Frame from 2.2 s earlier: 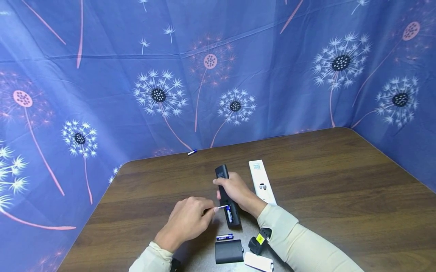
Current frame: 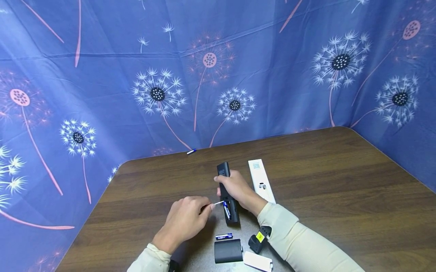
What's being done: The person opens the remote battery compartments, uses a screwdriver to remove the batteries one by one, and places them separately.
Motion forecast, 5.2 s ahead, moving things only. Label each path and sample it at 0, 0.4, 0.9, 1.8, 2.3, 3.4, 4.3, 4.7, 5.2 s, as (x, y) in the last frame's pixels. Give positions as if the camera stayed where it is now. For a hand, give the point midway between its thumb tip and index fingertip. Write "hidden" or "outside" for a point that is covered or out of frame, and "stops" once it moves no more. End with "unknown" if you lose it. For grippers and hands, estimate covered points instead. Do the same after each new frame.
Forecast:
yellow-handled screwdriver: (213, 205) (213, 206) (213, 205) (212, 208) (213, 206) (212, 211) (200, 203) (180, 217) (177, 214)
blue and white battery: (227, 210) (227, 210) (226, 211) (226, 211) (230, 212) (212, 227) hidden hidden hidden
left hand: (214, 212) (214, 212) (213, 212) (215, 213) (215, 212) (216, 217) (204, 210) (195, 202) (189, 200)

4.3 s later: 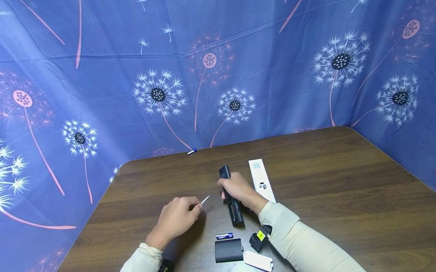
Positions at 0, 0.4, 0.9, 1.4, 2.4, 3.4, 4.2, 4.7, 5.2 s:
black remote control: (232, 196) (232, 196) (231, 196) (231, 196) (231, 196) (229, 196) (230, 192) (230, 185) (227, 182)
yellow-handled screwdriver: (201, 202) (181, 217) (178, 213) (184, 212) (193, 210) (201, 209) stops
left hand: (204, 210) (195, 201) (189, 199) (194, 200) (197, 198) (200, 190) (201, 192) (201, 192) (198, 189)
right hand: (223, 186) (223, 185) (223, 186) (222, 186) (223, 185) (221, 184) (222, 178) (227, 171) (226, 168)

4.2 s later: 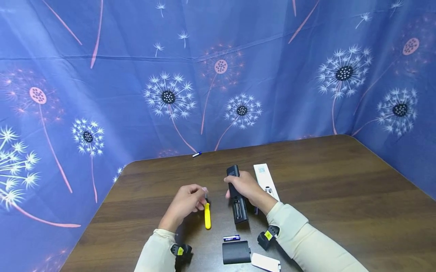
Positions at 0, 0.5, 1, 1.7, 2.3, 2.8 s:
black remote control: (237, 194) (237, 187) (234, 185) (232, 187) (231, 189) (229, 191)
right hand: (230, 180) (234, 174) (233, 171) (230, 175) (231, 178) (232, 181)

